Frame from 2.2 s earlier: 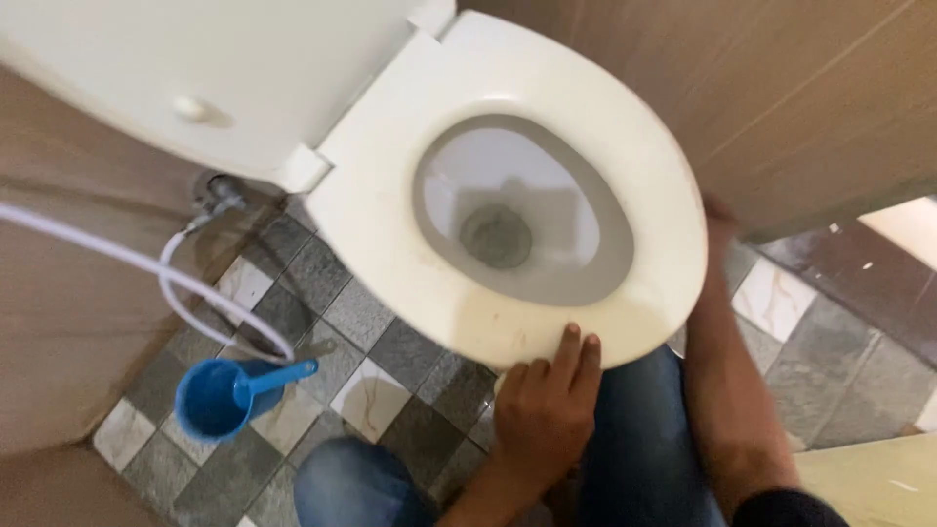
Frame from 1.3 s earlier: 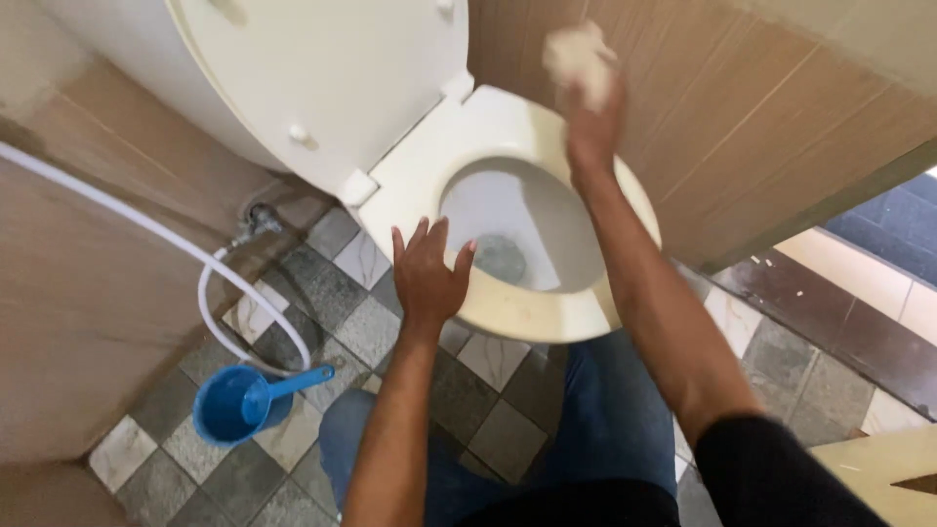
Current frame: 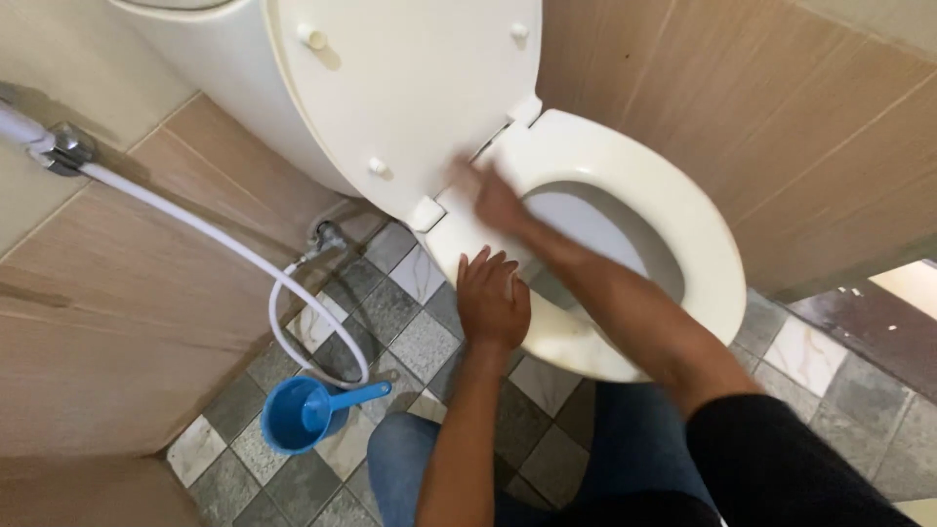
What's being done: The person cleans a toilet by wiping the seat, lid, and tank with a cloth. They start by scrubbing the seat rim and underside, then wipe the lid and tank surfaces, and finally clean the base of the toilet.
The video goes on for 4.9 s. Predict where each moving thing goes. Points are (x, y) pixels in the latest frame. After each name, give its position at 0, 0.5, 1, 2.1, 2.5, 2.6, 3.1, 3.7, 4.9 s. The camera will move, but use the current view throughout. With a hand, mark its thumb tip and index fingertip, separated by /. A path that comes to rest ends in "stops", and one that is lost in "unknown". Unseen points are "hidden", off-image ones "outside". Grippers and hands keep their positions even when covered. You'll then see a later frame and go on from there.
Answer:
beige cleaning cloth: (463, 181) (439, 222) (465, 210) (493, 271) (473, 238) (484, 263) (486, 265) hidden (622, 143)
left hand: (516, 275)/(518, 266) (494, 278)/(489, 272) (481, 290)/(434, 274) (430, 273)/(422, 259) (445, 223)/(404, 223) (441, 220)/(405, 220) (440, 221)/(417, 222) (450, 216)/(429, 225) (456, 223)/(435, 232)
right hand: (484, 194)/(456, 177) (455, 223)/(446, 213) (458, 225)/(459, 214) (488, 281)/(499, 266) (475, 261)/(492, 258) (488, 275)/(503, 264) (485, 281)/(493, 282) (641, 343)/(639, 337) (620, 172)/(626, 133)

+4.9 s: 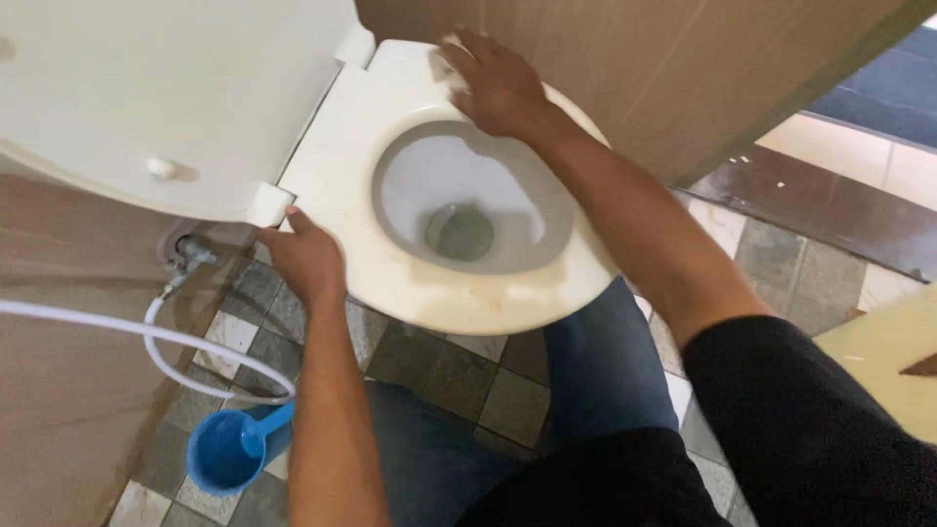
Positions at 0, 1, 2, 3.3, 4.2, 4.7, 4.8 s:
beige cleaning cloth: (445, 62) (367, 37) hidden (309, 145) (319, 237) (305, 194) (340, 239)
left hand: (287, 210)/(276, 226) (281, 217)/(264, 231) (279, 216)/(265, 224) (263, 221)/(255, 226) (261, 229)/(244, 231) stops
right hand: (454, 96)/(446, 49) (356, 39)/(382, 20) unknown

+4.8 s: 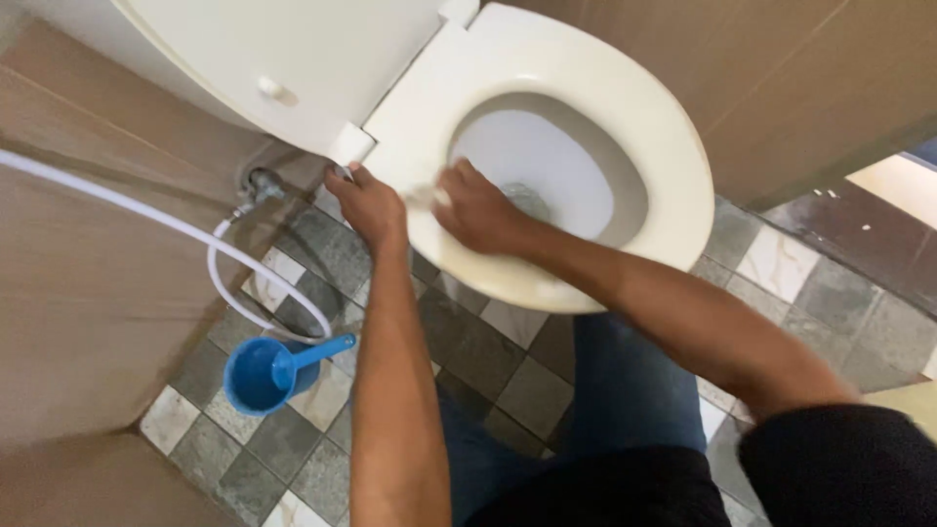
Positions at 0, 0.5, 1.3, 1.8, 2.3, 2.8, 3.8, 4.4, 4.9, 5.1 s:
beige cleaning cloth: (427, 195) (438, 173) (505, 279) (574, 245) (682, 126) (610, 98) outside outside (685, 114) (720, 245)
left hand: (354, 167)/(331, 168) (353, 169)/(326, 168) (356, 166)/(338, 167) (356, 165)/(341, 165) (354, 163)/(358, 167) (351, 177)/(349, 178) (354, 174)/(351, 176) (351, 171)/(349, 176) (360, 172)/(354, 174) (362, 168)/(339, 162)
right hand: (436, 207)/(444, 191) (438, 172)/(448, 164) (502, 278)/(520, 260) (576, 250)/(591, 231) (596, 137)/(613, 124) (596, 128)/(627, 70) outside (509, 1)/(528, 10) (674, 99)/(688, 112) (707, 207)/(715, 243)

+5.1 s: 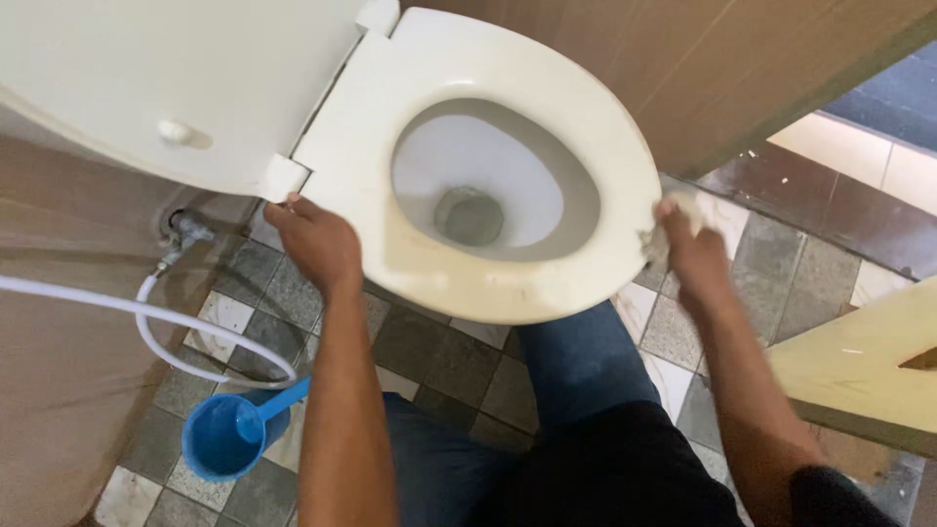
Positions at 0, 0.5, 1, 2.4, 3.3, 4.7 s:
beige cleaning cloth: (671, 225) (606, 96) (656, 238) (554, 267) (422, 298) (394, 274)
left hand: (296, 203)/(269, 200) (301, 201)/(288, 203) (299, 206)/(273, 207) (285, 193)/(279, 200) (286, 198)/(277, 203) (392, 268)/(367, 274)
right hand: (653, 191)/(665, 223) (587, 74)/(600, 87) (643, 206)/(649, 218) (524, 308)/(536, 286) (445, 335)/(412, 279) (580, 135)/(623, 92)

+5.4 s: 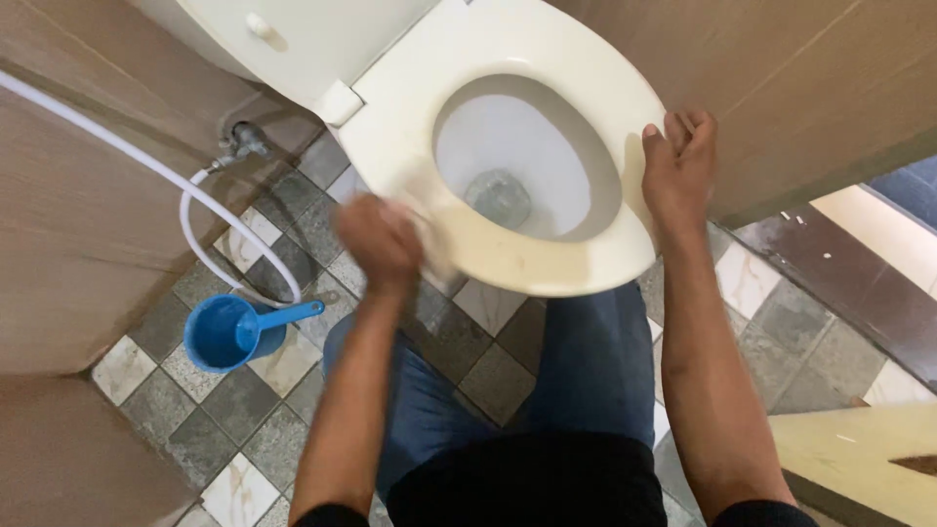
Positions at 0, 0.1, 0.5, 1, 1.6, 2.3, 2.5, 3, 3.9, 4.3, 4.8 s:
beige cleaning cloth: (425, 231) (340, 170) (334, 144) (347, 90) (346, 98) (389, 88) (386, 85) (385, 114) (434, 273) (417, 256) (496, 303)
left hand: (409, 215)/(390, 221) (325, 170)/(318, 172) (305, 146)/(309, 147) (373, 96)/(335, 86) (355, 108)/(327, 103) (400, 102)/(378, 103) (384, 87)/(365, 87) (398, 131)/(366, 135) (420, 256)/(421, 253) (382, 238)/(397, 231) (463, 283)/(451, 276)
right hand: (654, 122)/(690, 105) (654, 121)/(692, 104) (649, 113)/(682, 98) (660, 121)/(687, 102) (662, 116)/(690, 98) (659, 120)/(686, 100) (658, 122)/(683, 102) (659, 120)/(679, 103) (682, 108)/(683, 105) stops

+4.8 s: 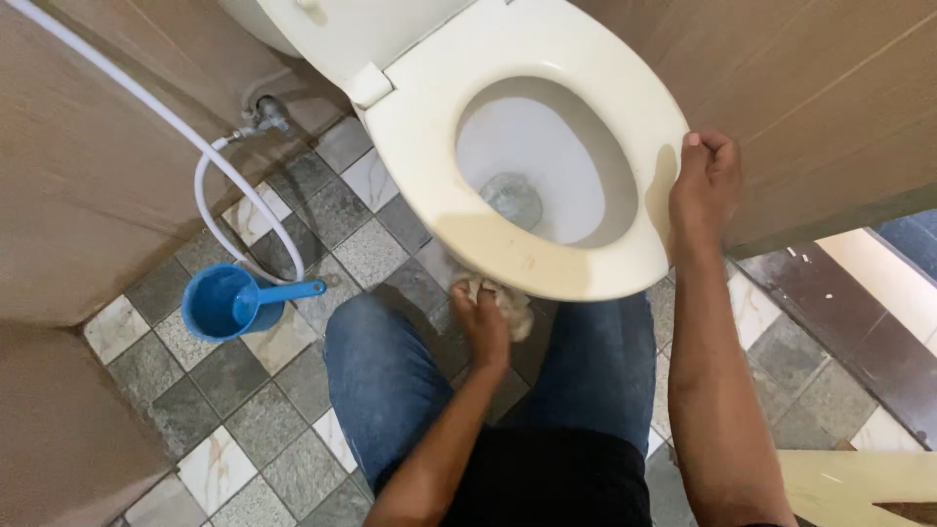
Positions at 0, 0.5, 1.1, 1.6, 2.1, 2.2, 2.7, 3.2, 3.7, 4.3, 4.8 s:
beige cleaning cloth: (496, 303) (471, 289) (445, 274) (416, 233) (380, 153) (472, 267) (324, 165) outside outside (393, 104) (475, 214)
left hand: (467, 278)/(455, 270) (413, 192)/(429, 181) (419, 257)/(434, 247) (438, 230)/(419, 223) (401, 170)/(385, 165) (469, 255)/(454, 233) (315, 160)/(298, 144) outside outside (388, 124)/(395, 114) (470, 220)/(451, 189)
right hand: (703, 135)/(701, 131) (705, 132)/(700, 128) (701, 135)/(701, 126) (695, 141)/(698, 132) (697, 139)/(701, 133) (699, 132)/(699, 125) (703, 122)/(701, 117) (694, 123)/(691, 120) (694, 122)/(695, 120) (688, 122)/(688, 117) (687, 128)/(686, 122)

